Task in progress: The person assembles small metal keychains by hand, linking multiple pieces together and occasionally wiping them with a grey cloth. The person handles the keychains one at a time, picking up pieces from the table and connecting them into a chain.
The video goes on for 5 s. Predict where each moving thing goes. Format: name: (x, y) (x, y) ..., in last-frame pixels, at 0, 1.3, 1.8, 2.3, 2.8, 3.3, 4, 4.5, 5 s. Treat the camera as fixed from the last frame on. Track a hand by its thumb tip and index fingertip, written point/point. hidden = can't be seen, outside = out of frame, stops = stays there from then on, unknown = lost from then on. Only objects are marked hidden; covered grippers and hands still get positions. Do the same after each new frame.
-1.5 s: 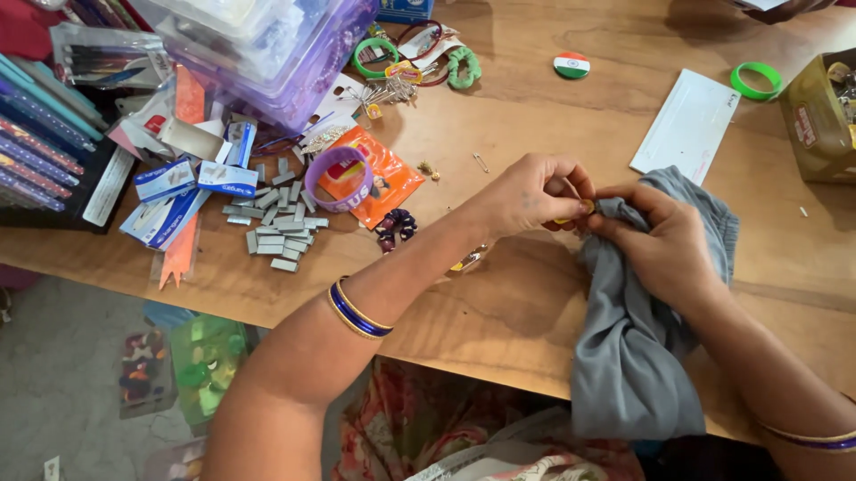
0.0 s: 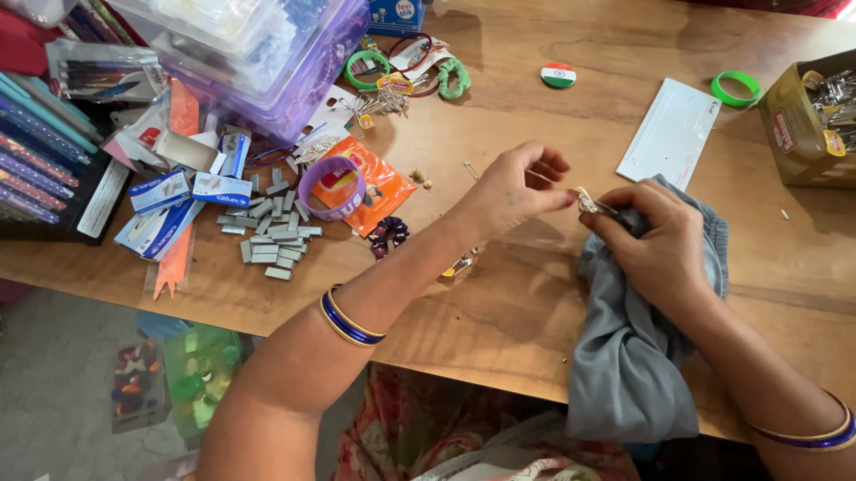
grey cloth: (634, 334) (632, 326) (631, 330) (638, 333) (643, 310) (626, 317) (726, 307) (720, 242) (720, 242)
safety pin bunch with yellow tag: (588, 203) (568, 214) (570, 210) (576, 207) hidden hidden hidden hidden hidden
safety pin bunch with yellow tag: hidden hidden hidden hidden hidden (470, 241) (470, 241) (476, 243) (496, 226)
flat white packet: (670, 132) (670, 132) (670, 132) (670, 132) (670, 132) (670, 132) (683, 123) (696, 114) (696, 114)
left hand: (571, 197)/(563, 173) (563, 219)/(581, 195) (557, 211)/(579, 188) (575, 204)/(588, 186) (579, 208)/(586, 191) (539, 149)/(538, 139) (477, 95)/(478, 87) (461, 115)/(467, 111) (471, 128)/(474, 123)
right hand: (590, 215)/(604, 203) (596, 224)/(599, 205) (589, 229)/(583, 204) (581, 228)/(587, 199) (665, 203)/(671, 187) (616, 270)/(638, 209) (637, 236)/(633, 201) (494, 251)/(455, 226) (505, 231)/(487, 218)

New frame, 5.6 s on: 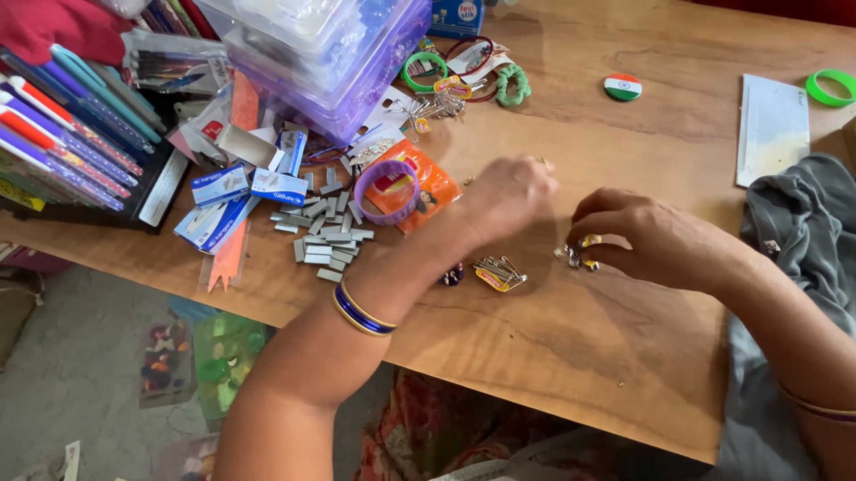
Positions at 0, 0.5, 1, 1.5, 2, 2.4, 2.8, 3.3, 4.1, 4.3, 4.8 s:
grey cloth: (800, 274) (820, 332) (808, 345) (794, 282) stops
safety pin bunch with yellow tag: (580, 253) (609, 265) (598, 274) (598, 257) (594, 246) (594, 250) (595, 246) (609, 234) (601, 249) (601, 245) (606, 243)
single safety pin: (552, 212) (581, 237) hidden hidden hidden hidden hidden hidden hidden hidden hidden
left hand: (543, 189)/(544, 191) (566, 229)/(574, 226) (582, 271)/(605, 262) (585, 243)/(591, 241) (589, 228)/(591, 223) (598, 242)/(607, 233) (597, 231)/(606, 222) (605, 240)/(618, 224) (612, 251)/(621, 236) (616, 250)/(624, 238) (620, 249)/(623, 244)
right hand: (588, 256)/(568, 242) (717, 202)/(735, 179) (744, 215)/(763, 197) (657, 257)/(677, 255) (654, 262)/(652, 245) (641, 263)/(633, 236) (652, 253)/(649, 232) (648, 250)/(647, 228) (650, 249)/(653, 235) stops

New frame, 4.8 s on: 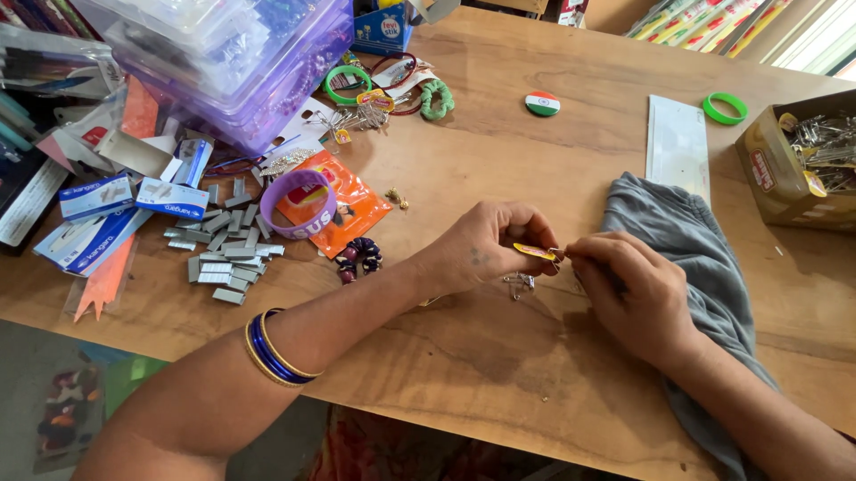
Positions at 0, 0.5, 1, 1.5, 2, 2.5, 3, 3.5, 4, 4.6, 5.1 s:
safety pin bunch with yellow tag: (538, 254) (547, 258) (548, 273) (530, 265) (522, 241) (527, 259) (541, 268) (537, 257) (534, 259) (536, 262) (545, 263)
left hand: (549, 259)/(553, 254) (542, 248)/(558, 237) (550, 266)/(573, 255) (547, 251)/(558, 241) (533, 226)/(540, 218) (537, 244)/(547, 236) (551, 254)/(563, 249) (548, 240)/(557, 238) (546, 247)/(556, 242) (547, 251)/(557, 246) (559, 280)/(561, 266)
right hand: (577, 259)/(577, 243) (584, 258)/(579, 245) (590, 259)/(582, 251) (580, 254)/(585, 230) (555, 301)/(541, 281) (588, 254)/(589, 236) (586, 274)/(579, 230) (590, 242)/(580, 234) (582, 250)/(568, 237) (581, 250)/(571, 241) (579, 251)/(573, 249)

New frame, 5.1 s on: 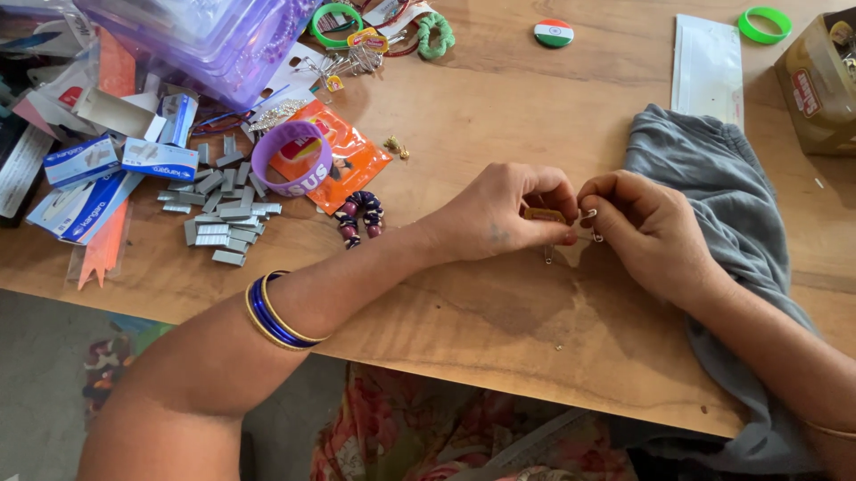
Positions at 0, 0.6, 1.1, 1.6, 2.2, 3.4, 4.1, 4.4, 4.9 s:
safety pin bunch with yellow tag: (555, 218) (554, 208) (553, 213) (552, 213) (565, 204) (553, 190) (557, 194) (563, 189) (536, 145)
left hand: (571, 235)/(572, 220) (564, 199)/(559, 191) (565, 203)/(563, 196) (565, 200)/(563, 194) (565, 206)/(565, 197) (558, 183)/(559, 176) (558, 192)/(557, 184) (560, 188)/(560, 179) (534, 136)/(531, 131)
right hand: (593, 203)/(586, 202) (609, 188)/(601, 183) (603, 197)/(590, 187) (602, 197)/(589, 189) (597, 200)/(591, 186) (611, 192)/(594, 184) (604, 194)/(588, 192) (595, 199)/(585, 201) (575, 243)/(572, 230)

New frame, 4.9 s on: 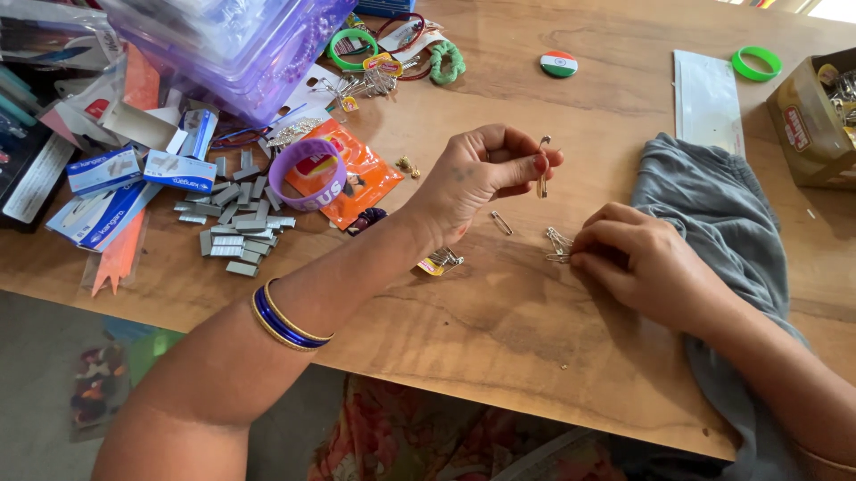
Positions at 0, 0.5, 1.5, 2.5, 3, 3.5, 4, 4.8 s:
safety pin bunch with yellow tag: (543, 168) (540, 175) (568, 218) (558, 213) (565, 225) stops
left hand: (541, 160)/(538, 155) (540, 163)/(538, 161) (563, 220)/(563, 211) (557, 199)/(557, 197) (562, 217)/(560, 211) (563, 212)/(564, 205) (561, 206)/(563, 203) (563, 214)/(562, 210)
right hand: (579, 263)/(576, 251) (588, 264)/(592, 255) (603, 220)/(591, 216) (600, 237)/(581, 217) (608, 224)/(587, 221) (609, 220)/(593, 219) (596, 250)/(601, 243) (611, 228)/(593, 214)

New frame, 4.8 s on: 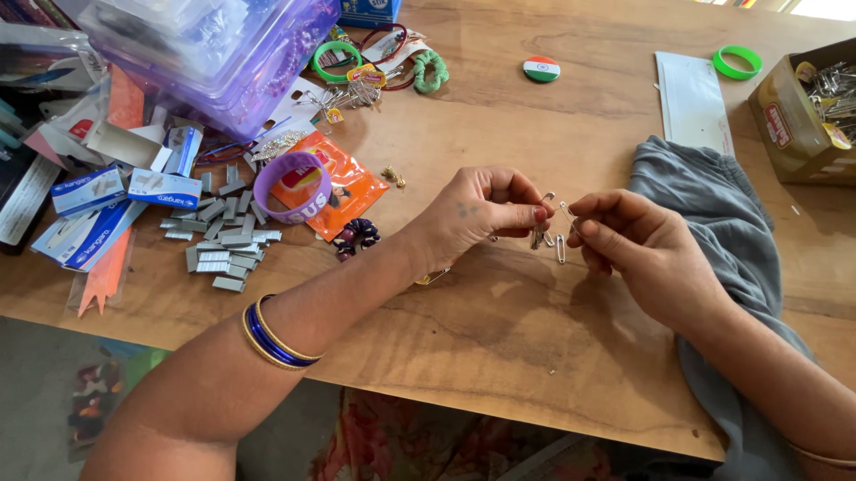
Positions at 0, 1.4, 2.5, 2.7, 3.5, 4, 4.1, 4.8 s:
safety pin bunch with yellow tag: (542, 224) (538, 212) (540, 222) (538, 213) (539, 225) (543, 235) (544, 236) (524, 161)
left hand: (543, 214)/(542, 210) (534, 195)/(537, 194) (535, 208)/(537, 205) (532, 202)/(533, 199) (539, 216)/(538, 215) (543, 228)/(540, 224) (544, 228)/(542, 225) (517, 150)/(515, 148)
right hand: (591, 227)/(573, 214) (575, 266)/(572, 252) (577, 232)/(571, 221) (553, 262)/(546, 241) (597, 222)/(588, 217) (580, 232)/(569, 231) (578, 233)/(567, 232) (522, 290)/(499, 242)

